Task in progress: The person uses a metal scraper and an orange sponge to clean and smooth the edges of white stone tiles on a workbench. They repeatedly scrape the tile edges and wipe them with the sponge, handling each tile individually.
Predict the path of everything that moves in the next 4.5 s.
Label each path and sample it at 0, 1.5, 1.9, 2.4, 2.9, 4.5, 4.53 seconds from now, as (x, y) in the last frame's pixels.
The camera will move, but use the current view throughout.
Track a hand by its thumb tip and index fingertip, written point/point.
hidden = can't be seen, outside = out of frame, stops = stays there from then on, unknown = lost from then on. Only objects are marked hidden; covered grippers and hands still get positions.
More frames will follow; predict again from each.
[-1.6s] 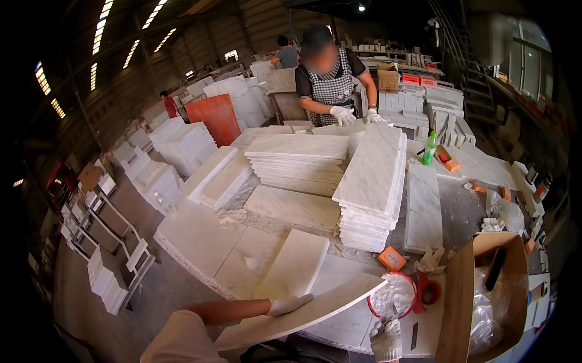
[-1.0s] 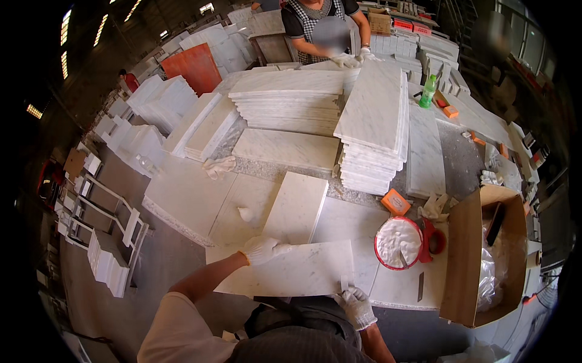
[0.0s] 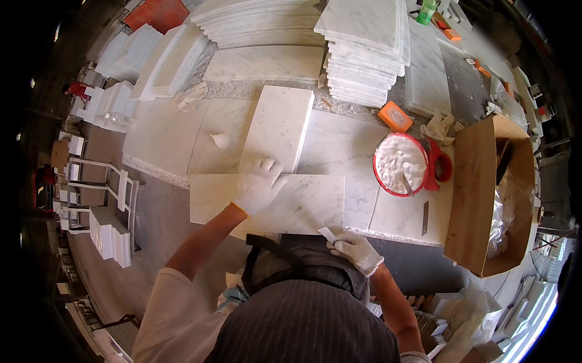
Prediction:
metal scraper blade: (329, 236) (333, 182) (369, 193) (364, 191) (349, 186) (365, 188) (366, 187)
left hand: (285, 178)/(282, 168) (294, 184)/(290, 176) (293, 183)/(290, 176) (305, 182)/(301, 176) stops
right hand: (337, 242)/(331, 240) (350, 181)/(346, 177) (371, 205)/(368, 195) (362, 208)/(362, 207) (347, 202)/(356, 186) (363, 205)/(357, 199) (365, 204)/(358, 201)

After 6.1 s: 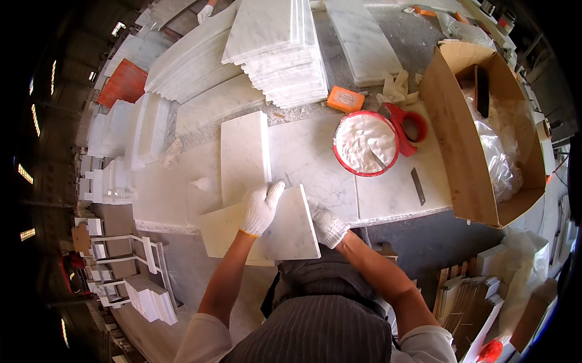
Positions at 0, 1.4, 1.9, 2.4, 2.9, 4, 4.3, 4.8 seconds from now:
metal scraper blade: (291, 183) (299, 188) (307, 191) (301, 194) (314, 196) (338, 185) (336, 187) (354, 165)
left hand: (282, 184)/(277, 194) (288, 193)/(283, 203) (288, 196)/(283, 203) (292, 197)/(286, 205) (292, 197)/(286, 205) (298, 192)/(288, 201) (303, 187)/(294, 186) (298, 187)/(302, 195)
right hand: (305, 207)/(297, 198) (306, 214)/(294, 205) (316, 213)/(299, 206) (312, 215)/(302, 208) (320, 217)/(306, 212) (343, 206)/(338, 195) (341, 212)/(344, 192) (375, 183)/(372, 172)

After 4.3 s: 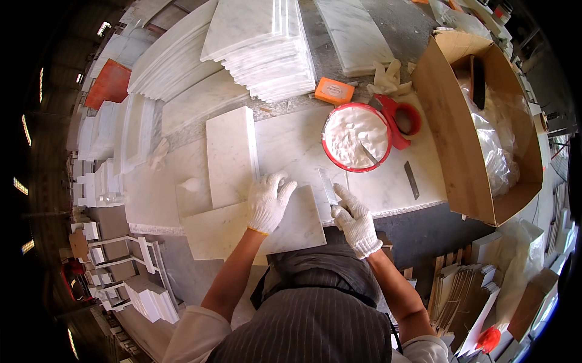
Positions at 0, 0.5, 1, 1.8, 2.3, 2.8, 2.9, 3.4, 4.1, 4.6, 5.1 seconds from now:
metal scraper blade: (327, 186) (348, 165) (380, 138) stops
orange sanding sponge: (334, 92) (334, 92) (334, 92) (333, 92) (337, 69) (328, 194) (324, 183) (331, 224) (328, 225) (357, 230) (340, 227)
left hand: (293, 185)/(284, 183) (288, 186)/(293, 194) (266, 195)/(263, 189) (268, 195)/(265, 194) (268, 194)/(265, 194) (277, 197)/(270, 192) (277, 196)/(270, 193) (277, 196)/(270, 194) (276, 196)/(270, 196) (287, 196)/(276, 188) (285, 179)/(280, 171)
right hand: (334, 210)/(336, 189) (368, 181)/(365, 169) (391, 137)/(391, 130) (337, 106)/(336, 79) (344, 83)/(344, 57) (332, 195)/(335, 183) (328, 188)/(331, 176) (331, 218)/(335, 201) (323, 230)/(334, 202) (351, 236)/(366, 213) (338, 236)/(349, 210)

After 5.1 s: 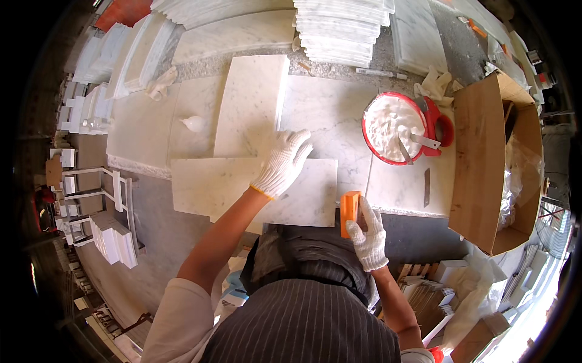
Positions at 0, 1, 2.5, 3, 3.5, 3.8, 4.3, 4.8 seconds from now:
orange sanding sponge: (350, 213) (347, 173) (368, 200) (377, 189) stops
left hand: (309, 147)/(306, 136) (298, 165)/(295, 155) (335, 169)/(329, 143) (299, 184)/(296, 164) (294, 188)/(288, 171) (295, 188)/(288, 171) (264, 187)/(257, 171) (186, 172)/(183, 174)
right hand: (347, 223)/(364, 198) (340, 192)/(356, 163) (364, 215)/(378, 191) (344, 205)/(357, 183) (337, 164)/(340, 153) (338, 165)/(348, 148) (342, 165)/(358, 143) (333, 188)/(344, 165)

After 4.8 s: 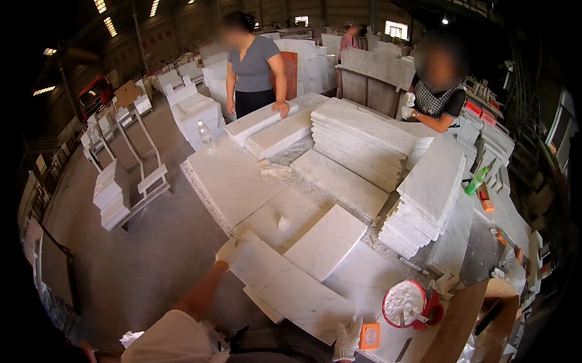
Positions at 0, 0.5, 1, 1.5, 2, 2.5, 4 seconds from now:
white marble tile: (289, 288) (288, 286) (300, 267) (298, 273) (304, 277) (298, 296) (285, 296)
left hand: (245, 243)/(238, 241) (244, 241)/(242, 247) (214, 219)/(224, 221) (205, 229)/(218, 233) (308, 283)/(307, 269) (291, 311)/(301, 303) (294, 316)/(307, 309)
right hand: (341, 323)/(355, 313) (346, 317)/(343, 311) (387, 280)/(377, 276) (386, 282)/(366, 283) (385, 287)/(371, 286) (398, 328)/(408, 322) (402, 317)/(404, 317)

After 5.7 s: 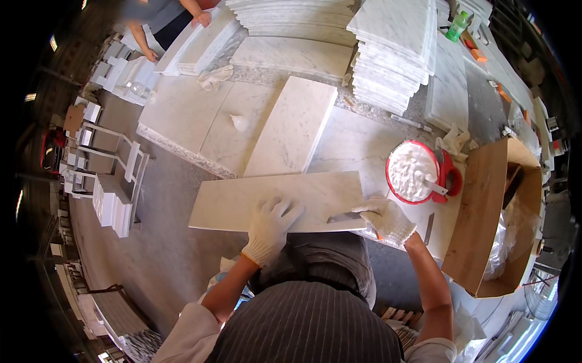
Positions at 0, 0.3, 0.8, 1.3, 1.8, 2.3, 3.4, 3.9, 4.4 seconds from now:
white marble tile: (279, 202) (275, 203) (273, 199) (273, 198) (277, 193) (279, 183) (278, 182) (263, 183) (262, 180)
metal scraper blade: (345, 217) (348, 226) (357, 205) (343, 219) (370, 206) (362, 176) (376, 172) (364, 184) (364, 192)
left hand: (284, 223)/(299, 207) (279, 221)/(297, 205) (277, 217)/(295, 201) (281, 214)/(295, 198) (275, 206)/(293, 193) (276, 190)/(289, 180) stops
right hand: (368, 217)/(359, 212) (368, 222)/(359, 216) (380, 212)/(368, 205) (365, 215)/(356, 211) (375, 214)/(367, 202) (361, 199)/(361, 184) (372, 195)/(371, 182) (364, 199)/(364, 187) (366, 201)/(367, 188)

